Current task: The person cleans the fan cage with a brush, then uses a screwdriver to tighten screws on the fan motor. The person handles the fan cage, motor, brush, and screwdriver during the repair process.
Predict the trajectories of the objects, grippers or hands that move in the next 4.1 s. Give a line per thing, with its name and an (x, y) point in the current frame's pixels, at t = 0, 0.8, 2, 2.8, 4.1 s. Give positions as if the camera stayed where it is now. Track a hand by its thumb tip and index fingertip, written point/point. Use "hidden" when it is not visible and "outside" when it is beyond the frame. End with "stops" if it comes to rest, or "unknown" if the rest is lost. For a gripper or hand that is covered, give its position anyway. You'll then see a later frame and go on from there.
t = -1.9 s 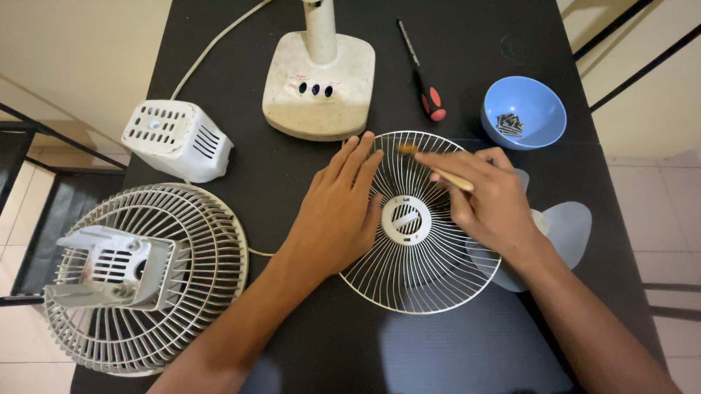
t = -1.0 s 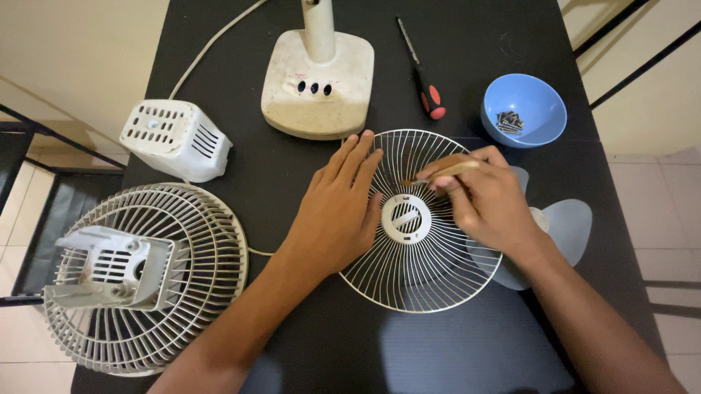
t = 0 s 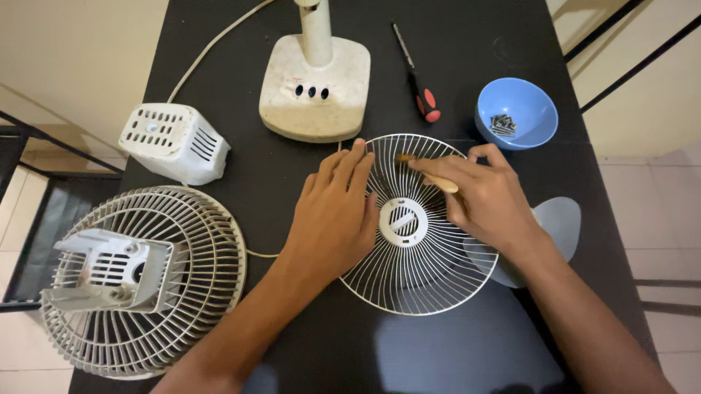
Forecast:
small wooden-handled brush: (429, 175) (427, 192) (419, 182) (423, 180) (443, 161)
left hand: (372, 200)/(368, 156) (344, 197)/(346, 160) (369, 197)/(345, 151) (376, 208)/(359, 150) (377, 208)/(360, 151)
right hand: (450, 187)/(419, 167) (417, 201)/(407, 188) (413, 193)/(401, 172) (433, 191)/(412, 182) (456, 175)/(426, 152)

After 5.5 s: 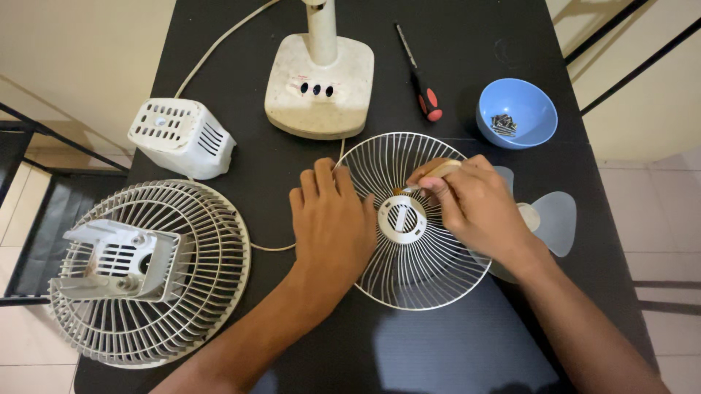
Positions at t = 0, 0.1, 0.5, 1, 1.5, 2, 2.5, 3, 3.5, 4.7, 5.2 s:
small wooden-handled brush: (429, 178) (425, 177) (419, 172) (423, 172) (432, 173) (439, 164) (403, 206) (420, 232) stops
white wire front fan cage: (402, 220) (402, 221) (402, 219) (404, 219) (403, 220) (402, 216) (392, 206) (394, 221) stops
red and black screwdriver: (417, 76) (417, 76) (417, 76) (417, 76) (417, 76) (417, 76) (417, 76) (417, 76) (427, 59) (577, 97) (573, 117)
left hand: (370, 199)/(341, 167) (368, 201)/(341, 177) (376, 211)/(367, 156) (377, 212)/(364, 160) (377, 213)/(364, 162) (377, 201)/(341, 157) (353, 197)/(358, 144) (427, 177)/(464, 123) (457, 97)/(442, 53) (580, 138)/(574, 84) (497, 142)/(507, 132)
right hand: (428, 180)/(414, 183) (422, 181)/(409, 178) (431, 185)/(405, 161) (428, 180)/(410, 170) (434, 174)/(417, 178) (434, 173)/(424, 151) (419, 237)/(401, 213) (475, 177)/(467, 165) (548, 104)/(537, 97) (560, 116)/(566, 133) (566, 129)/(560, 140)

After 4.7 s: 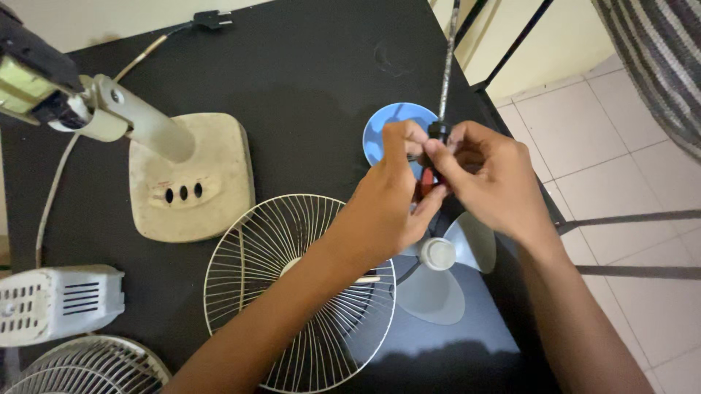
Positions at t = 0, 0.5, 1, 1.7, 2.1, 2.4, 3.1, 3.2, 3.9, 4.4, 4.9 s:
red and black screwdriver: (438, 129) (451, 132) (441, 136) (441, 138) (425, 148) (351, 168) (264, 150) (262, 149) (90, 54) outside (177, 105)
small metal screw: hidden hidden hidden hidden (380, 149) (303, 163) (162, 169) (133, 170) outside outside outside
left hand: (449, 186)/(422, 131) (389, 164)/(395, 151) (397, 164)/(401, 156) (387, 151)/(389, 137) (379, 139)/(367, 139) (303, 150)/(292, 149) (99, 187)/(113, 199) (66, 183)/(76, 188) outside outside outside
right hand: (431, 146)/(444, 161) (447, 148)/(445, 159) (437, 151)/(441, 166) (437, 154)/(439, 167) (425, 167)/(436, 176) (357, 195)/(369, 183) (274, 162)/(298, 159) (270, 162)/(293, 153) (149, 76)/(183, 96) (73, 95)/(106, 93) (215, 132)/(250, 132)

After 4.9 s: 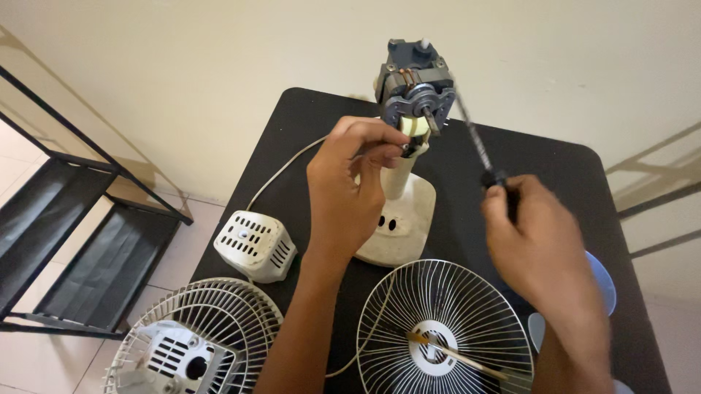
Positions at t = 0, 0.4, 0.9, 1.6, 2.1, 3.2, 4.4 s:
red and black screwdriver: (490, 172) (452, 216) (445, 223) (446, 230) stops
small metal screw: (403, 146) (404, 144) (404, 137) (449, 146) (431, 145) (429, 124) (428, 117)
fan motor on white stand: (414, 123) (414, 123) (414, 123) (414, 123) (413, 113) (436, 118) (440, 118)
left hand: (375, 147)/(398, 135) (382, 143)/(393, 134) (378, 134)/(393, 128) (427, 131)/(410, 102) (404, 151)/(367, 78) (433, 160)/(394, 77) (430, 156)/(404, 89)
right hand: (497, 196)/(502, 203) (455, 223)/(472, 227) (444, 230)/(468, 221) (455, 160)/(463, 138) (444, 159)/(454, 140) (436, 149)/(447, 130) (434, 143)/(449, 120)

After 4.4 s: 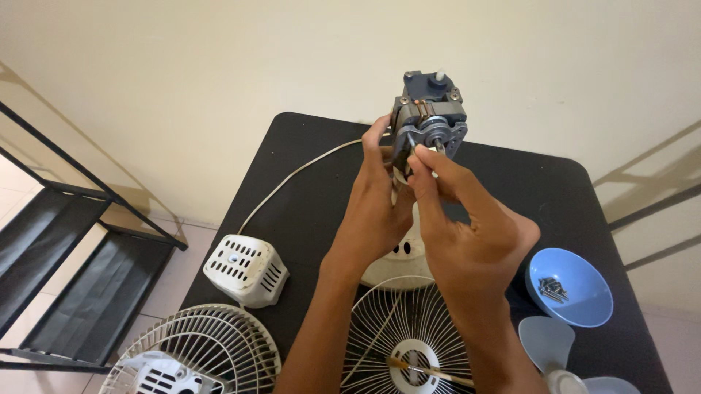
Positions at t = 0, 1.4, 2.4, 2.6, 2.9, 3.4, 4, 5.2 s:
red and black screwdriver: (432, 252) (432, 252) (516, 184) (600, 198) (563, 230) (562, 217) (557, 211) (540, 207)
small metal screw: (412, 142) (412, 142) hidden hidden hidden hidden (427, 137) (420, 133)
fan motor on white stand: (427, 140) (425, 145) (409, 130) (394, 126) (416, 126) (405, 123) (422, 119) (422, 117)
left hand: (417, 178)/(388, 116) (433, 189)/(388, 119) (407, 164)/(369, 111) (394, 161)/(354, 109) (435, 165)/(387, 113) (419, 153)/(352, 97) (419, 144)/(385, 114) (411, 144)/(381, 102)
right hand: (416, 169)/(429, 147) (455, 175)/(474, 129) (536, 200)/(545, 198) (628, 234)/(643, 211) (597, 287)/(621, 253) (581, 261)/(611, 227) (568, 249)/(602, 214) (553, 254)/(586, 219)

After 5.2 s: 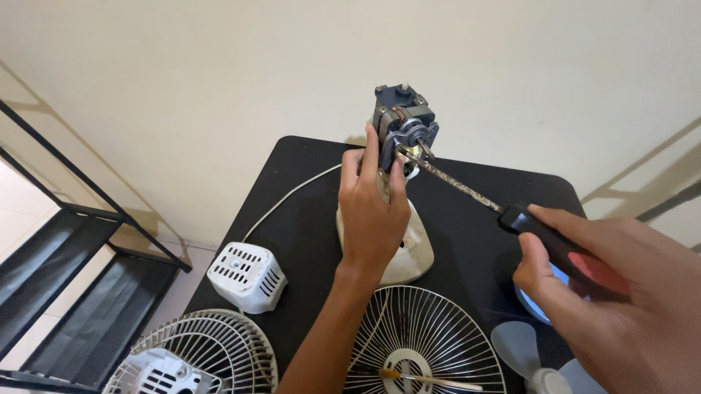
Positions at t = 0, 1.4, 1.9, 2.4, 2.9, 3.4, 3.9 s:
red and black screwdriver: (506, 214) (505, 211) (507, 210) (509, 208) (495, 216) (487, 228) (483, 233)
left hand: (396, 163)/(370, 126) (390, 148)/(373, 124) (390, 147)/(378, 129) (388, 147)/(376, 129) (388, 148)/(380, 134) (394, 156)/(378, 132) (394, 159)/(376, 132)
right hand: (519, 256)/(548, 225) (519, 251)/(550, 220) (522, 248)/(552, 222) (525, 238)/(548, 214) (510, 256)/(539, 210) (514, 253)/(524, 240) (502, 269)/(529, 260)

